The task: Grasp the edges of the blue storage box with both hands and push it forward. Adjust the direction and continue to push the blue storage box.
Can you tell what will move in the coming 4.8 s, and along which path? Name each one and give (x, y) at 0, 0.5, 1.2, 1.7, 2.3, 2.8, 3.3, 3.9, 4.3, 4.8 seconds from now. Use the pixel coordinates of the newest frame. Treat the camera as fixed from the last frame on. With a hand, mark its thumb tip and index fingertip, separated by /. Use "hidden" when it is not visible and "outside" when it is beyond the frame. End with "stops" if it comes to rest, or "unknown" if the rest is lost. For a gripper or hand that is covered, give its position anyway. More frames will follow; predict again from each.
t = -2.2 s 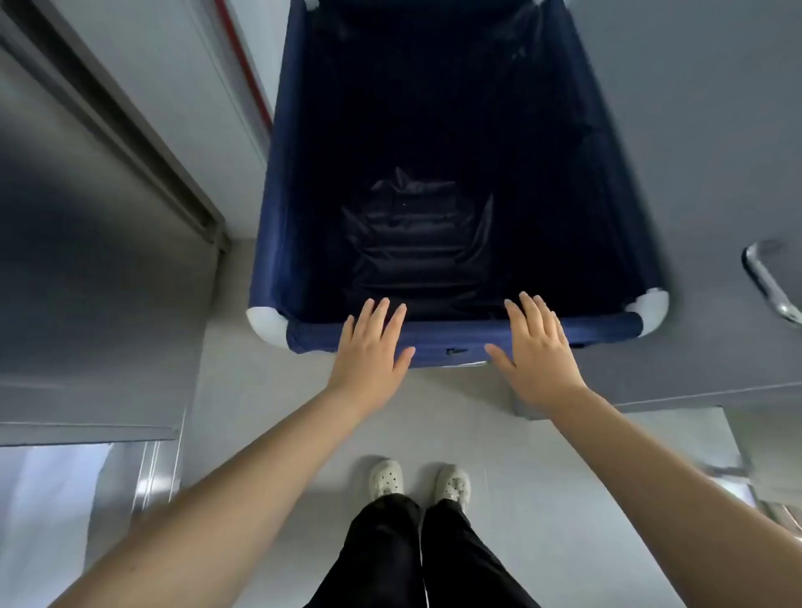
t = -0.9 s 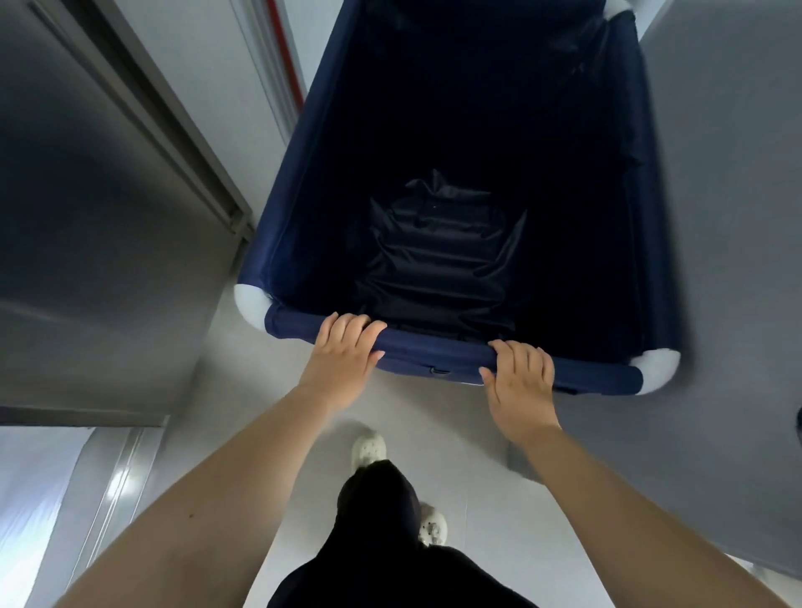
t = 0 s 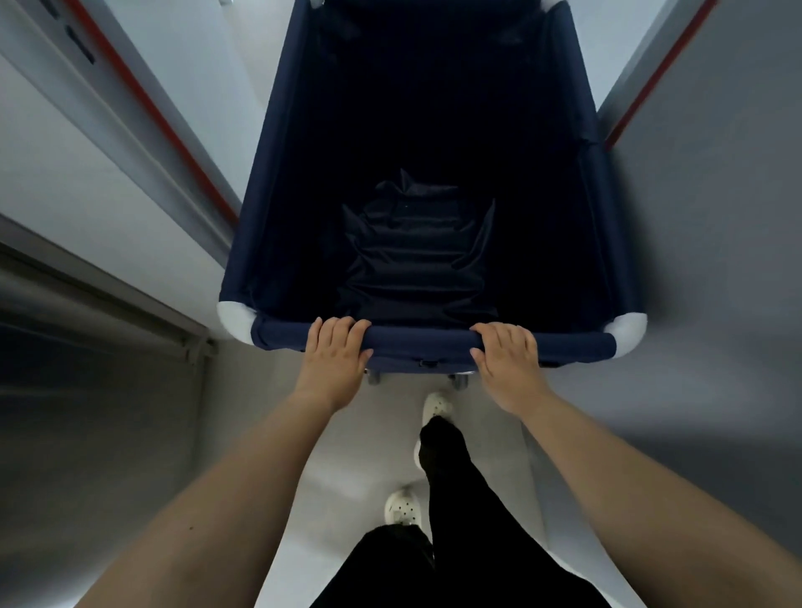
navy blue fabric storage cart: (432, 176) (442, 61) outside outside outside outside outside outside outside outside
left hand: (365, 349)/(359, 323) (384, 210)/(378, 196) (401, 84)/(398, 72) (441, 23)/(434, 8) (528, 6)/outside (516, 5)/outside outside outside outside outside
right hand: (475, 349)/(476, 328) (476, 216)/(477, 201) (479, 79)/(476, 71) (497, 14)/(506, 5) outside outside/(542, 2) (528, 5)/outside (515, 5)/outside outside outside

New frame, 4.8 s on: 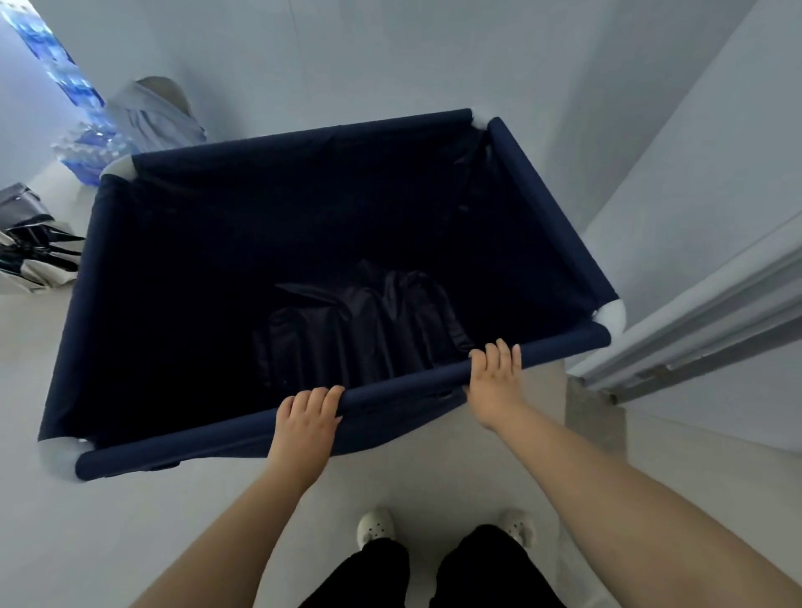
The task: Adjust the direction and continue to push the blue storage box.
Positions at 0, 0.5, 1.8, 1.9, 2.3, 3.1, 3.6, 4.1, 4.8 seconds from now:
navy blue fabric storage cart: (320, 288) (287, 296) (443, 208) (457, 206) (499, 201) (413, 225) (303, 244) (198, 248) (205, 217)
left hand: (334, 426)/(332, 394) (307, 418)/(294, 403) (494, 309)/(484, 288) (506, 309)/(498, 287) (538, 309)/(534, 284) (440, 338)/(441, 312) (312, 368)/(315, 338) (220, 373)/(211, 347) (243, 323)/(223, 310)
right hand: (468, 377)/(475, 344) (432, 395)/(435, 357) (569, 275)/(577, 255) (582, 275)/(590, 255) (618, 290)/(632, 267) (529, 318)/(554, 293) (416, 338)/(441, 312) (321, 329)/(341, 306) (325, 270)/(337, 255)

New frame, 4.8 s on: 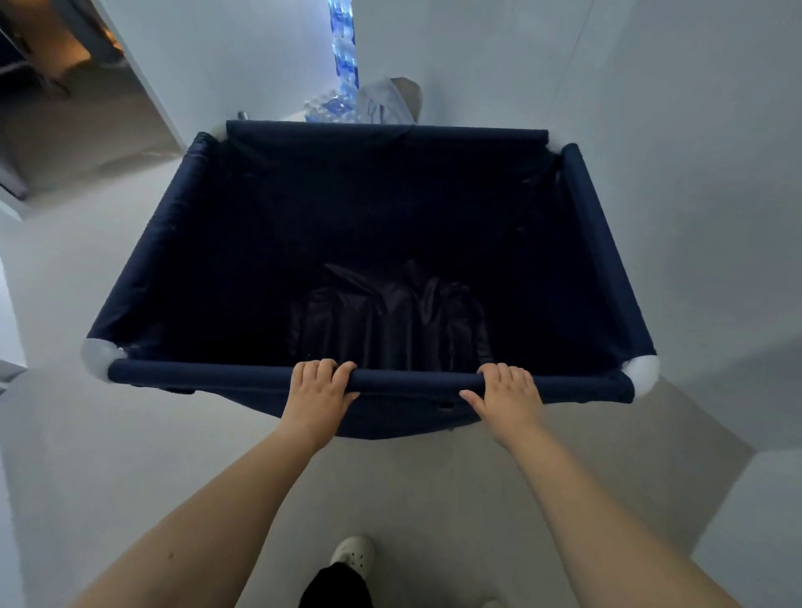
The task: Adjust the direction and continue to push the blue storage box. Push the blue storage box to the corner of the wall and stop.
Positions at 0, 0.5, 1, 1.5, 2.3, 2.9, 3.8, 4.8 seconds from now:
navy blue fabric storage cart: (378, 270) (504, 273) (648, 309) (769, 381) outside (699, 361) (440, 235) (339, 192)
left hand: (353, 393)/(344, 366) (477, 394)/(463, 365) (609, 436)/(604, 401) (683, 496)/(691, 462) (689, 525)/(701, 496) (591, 460)/(603, 434) (393, 333)/(396, 311) (347, 279)/(341, 261)
right hand: (461, 385)/(482, 370) (582, 393)/(598, 379) (735, 455)/(750, 441) outside outside (736, 542)/(765, 534) (496, 355)/(520, 347) (436, 269)/(454, 259)

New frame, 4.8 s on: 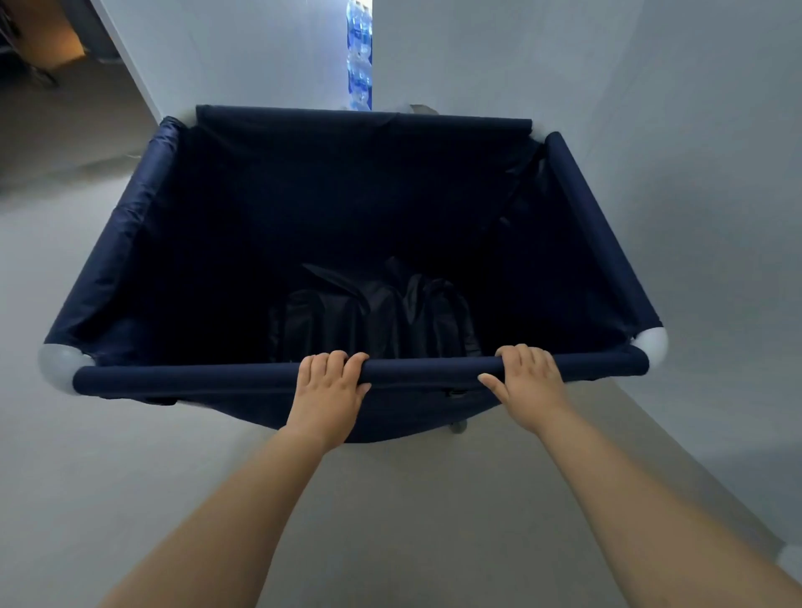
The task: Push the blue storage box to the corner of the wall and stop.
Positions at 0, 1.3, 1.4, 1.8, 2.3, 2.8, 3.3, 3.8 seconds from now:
navy blue fabric storage cart: (361, 263) (707, 360) (729, 380) outside outside outside outside (763, 396)
left hand: (366, 380)/(358, 351) (656, 495)/(631, 460) (665, 512)/(655, 479) (759, 601)/(764, 561) outside outside outside/(789, 586) (684, 523)/(694, 491)
right hand: (480, 371)/(499, 354) outside outside outside outside outside outside outside

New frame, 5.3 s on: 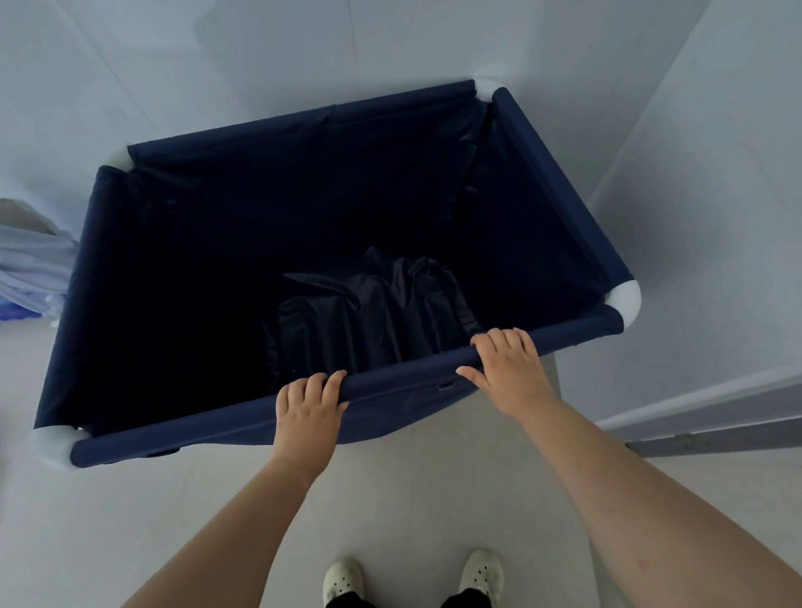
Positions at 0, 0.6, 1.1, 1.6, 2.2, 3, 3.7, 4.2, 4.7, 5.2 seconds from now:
navy blue fabric storage cart: (326, 270) (434, 259) (464, 235) (460, 230) (467, 227) (478, 221) (526, 211) (526, 216) (529, 222) (521, 213)
left hand: (339, 407)/(331, 377) (452, 390)/(446, 359) (446, 350)/(444, 322) (448, 345)/(449, 316) (451, 343)/(449, 317) (456, 340)/(452, 310) (566, 344)/(547, 316) stops
right hand: (460, 368)/(479, 348) (574, 365)/(593, 346) (570, 349)/(590, 335) (572, 340)/(592, 327) (574, 341)/(593, 327) (586, 344)/(590, 323) (712, 349)/(713, 336) (702, 346)/(703, 334) stops

